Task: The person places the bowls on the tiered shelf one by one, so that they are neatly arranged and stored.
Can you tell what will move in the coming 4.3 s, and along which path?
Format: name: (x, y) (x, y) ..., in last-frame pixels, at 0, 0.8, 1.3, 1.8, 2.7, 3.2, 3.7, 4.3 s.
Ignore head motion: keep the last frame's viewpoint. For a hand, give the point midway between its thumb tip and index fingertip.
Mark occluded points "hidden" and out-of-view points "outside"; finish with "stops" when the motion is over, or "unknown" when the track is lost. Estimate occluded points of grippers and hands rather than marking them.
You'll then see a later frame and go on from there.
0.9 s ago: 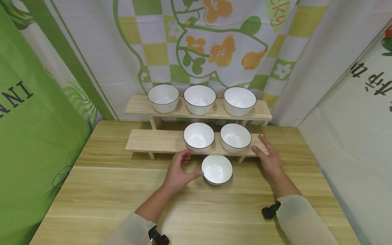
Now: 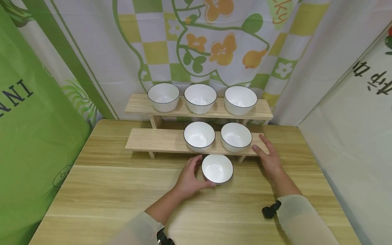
white bowl with black rim: (217, 169) (217, 169) (218, 168) (217, 169) (211, 173) (204, 173) (195, 171) (183, 166)
left hand: (211, 169) (217, 168) (218, 169) (217, 170) (211, 173) (203, 174) (195, 171) (185, 167)

